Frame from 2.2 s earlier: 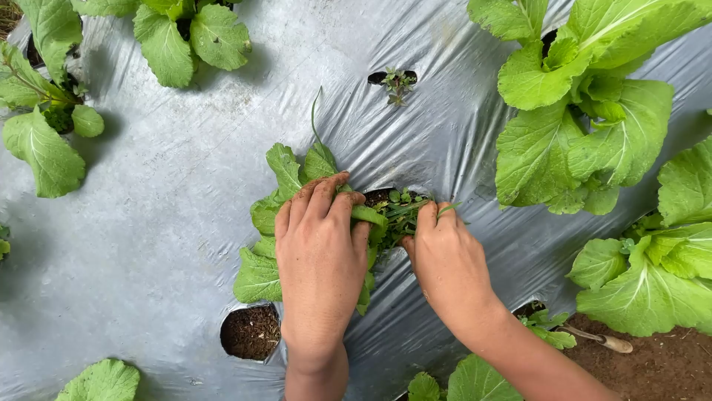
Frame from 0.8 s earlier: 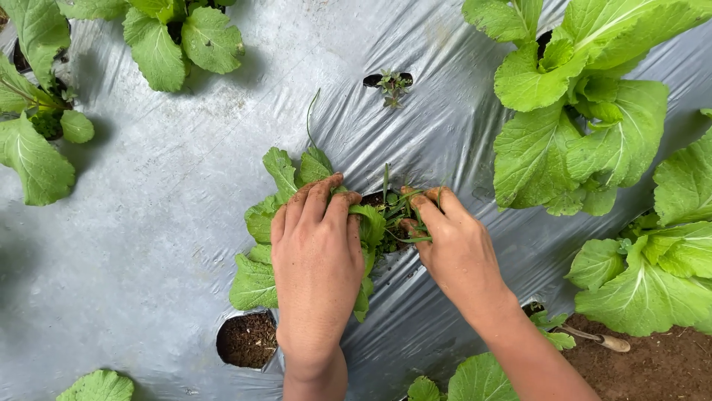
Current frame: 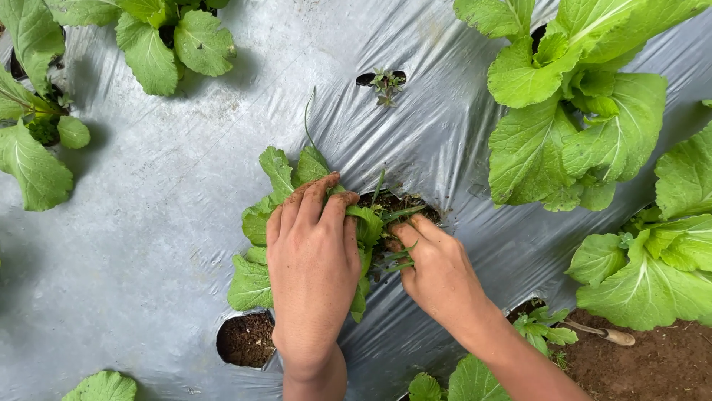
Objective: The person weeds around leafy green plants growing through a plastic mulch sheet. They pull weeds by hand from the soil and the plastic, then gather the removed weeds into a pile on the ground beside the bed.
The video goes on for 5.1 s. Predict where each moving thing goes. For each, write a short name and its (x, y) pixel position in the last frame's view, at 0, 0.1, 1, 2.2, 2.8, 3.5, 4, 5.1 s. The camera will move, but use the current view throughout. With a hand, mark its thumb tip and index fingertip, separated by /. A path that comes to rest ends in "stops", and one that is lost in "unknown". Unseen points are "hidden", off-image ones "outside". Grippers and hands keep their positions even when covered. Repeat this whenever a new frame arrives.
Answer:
bunch of grassy weeds: (398, 232) (406, 228) (392, 213) (382, 209) (382, 212) (383, 211) (385, 209) (456, 205)
right hand: (425, 265)/(395, 232) (429, 260)/(411, 230) (393, 235)/(381, 227) (404, 239)/(402, 238) (406, 231)/(392, 225) (398, 236)/(394, 218) (404, 228)/(419, 234) (438, 190)/(444, 188)

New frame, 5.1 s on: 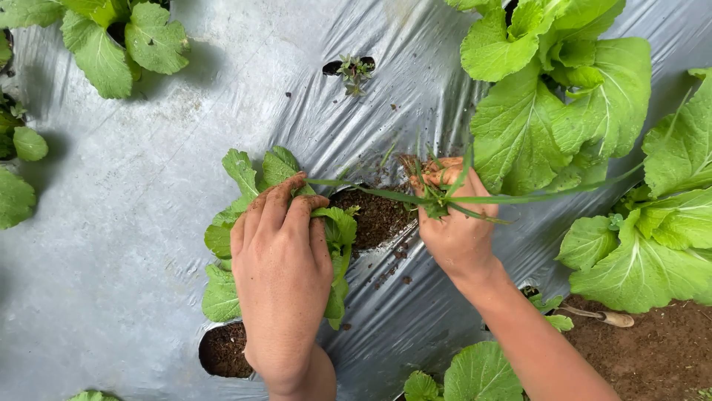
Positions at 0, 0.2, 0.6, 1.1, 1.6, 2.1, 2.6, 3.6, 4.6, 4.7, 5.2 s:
bunch of grassy weeds: (438, 198) (459, 181) (337, 205) (404, 204) (341, 213) (425, 197) (476, 204) (401, 225) (390, 236) (365, 238) (387, 220)
left hand: (312, 222)/(322, 207) (308, 222)/(319, 206) (309, 222)/(309, 208) (311, 224)/(321, 210) (306, 228)/(304, 217) (308, 231)/(320, 209) (304, 231)/(318, 210) (308, 231)/(320, 211) (299, 236)/(315, 210) (297, 239)/(312, 210) (280, 250)/(297, 226)
right hand: (420, 183)/(426, 181) (435, 172)/(434, 173) (373, 203)/(327, 186) (428, 223)/(408, 217) (382, 217)/(352, 210) (415, 202)/(412, 206) (476, 224)/(454, 196) (437, 212)/(412, 217) (417, 239)/(381, 214) (411, 242)/(375, 228) (421, 231)/(385, 199)

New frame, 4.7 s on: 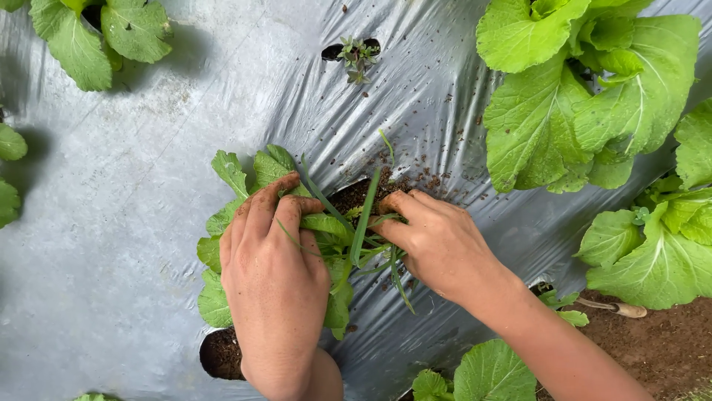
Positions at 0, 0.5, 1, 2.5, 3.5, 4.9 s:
bunch of grassy weeds: (372, 236) (394, 217) (359, 225) (413, 210) (595, 382) (616, 353)
left hand: (299, 243)/(314, 211) (280, 255)/(298, 229) (277, 255)/(292, 234) (424, 326)/(460, 323) (625, 400)/(634, 393) (571, 388)/(584, 366)
right hand: (420, 239)/(381, 225) (431, 228)/(393, 194) (403, 236)/(365, 204) (409, 235)/(412, 246) (563, 368)/(565, 361) (593, 351)/(590, 349)

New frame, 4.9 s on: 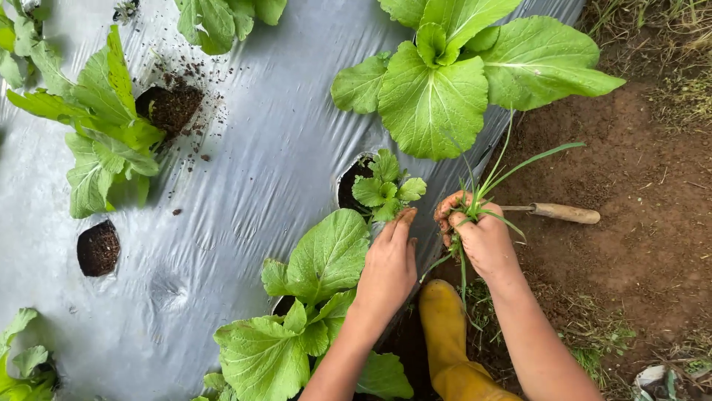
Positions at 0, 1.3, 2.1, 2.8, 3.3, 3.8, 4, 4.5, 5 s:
bunch of grassy weeds: (472, 209) (425, 194) (397, 215) (400, 210) (433, 205) (468, 193) (443, 185) (394, 183) (414, 164)
left hand: (409, 242)/(414, 215) (372, 232)/(362, 208) (365, 216)/(349, 192) (360, 222)/(349, 198) (357, 220)/(350, 199) (417, 231)/(422, 210) (392, 214)/(392, 188) (376, 216)/(371, 188) (370, 228)/(368, 200)
right hand: (451, 214)/(444, 212) (403, 199)/(406, 194) (397, 223)/(398, 217) (395, 219)/(389, 211) (409, 205)/(412, 194) (444, 187)/(443, 181) (421, 178)/(423, 184) (418, 190)/(405, 173) (397, 158)/(390, 153)

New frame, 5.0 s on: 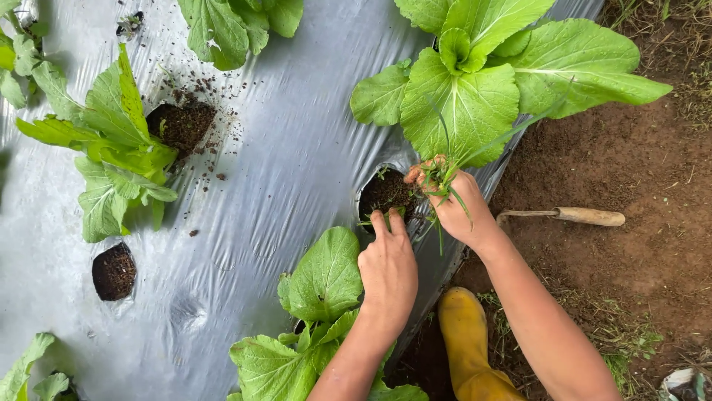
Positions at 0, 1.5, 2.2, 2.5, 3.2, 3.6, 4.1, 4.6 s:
bunch of grassy weeds: (441, 180) (405, 198) (416, 199) (407, 204) (496, 256) (545, 354) (579, 362) (543, 318)
left hand: (392, 245)/(389, 215) (413, 256)/(405, 221) (414, 258)/(411, 223) (417, 267)/(421, 231) (522, 345)/(509, 300) outside outside outside
right hand: (422, 175)/(414, 169) (438, 201)/(401, 178) (436, 209)/(422, 181) (440, 208)/(418, 187) (514, 289)/(514, 262) outside outside outside

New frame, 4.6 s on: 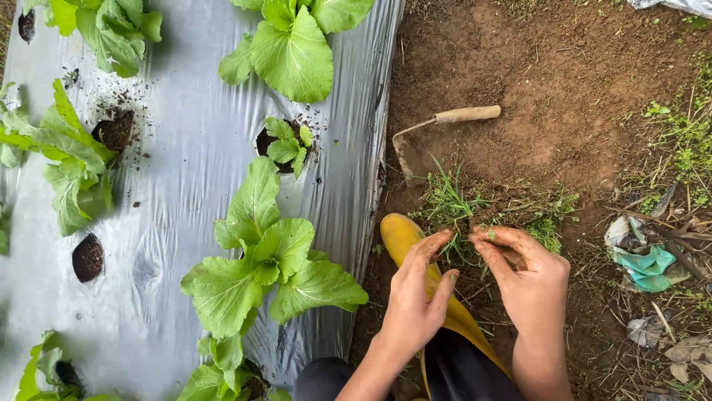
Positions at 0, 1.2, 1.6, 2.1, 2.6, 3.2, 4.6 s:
left hand: (454, 270)/(447, 235) (426, 251)/(420, 228) (425, 121)/(411, 89) unknown
right hand: (479, 245)/(483, 234) (424, 235)/(422, 226) (448, 116)/(446, 108) unknown

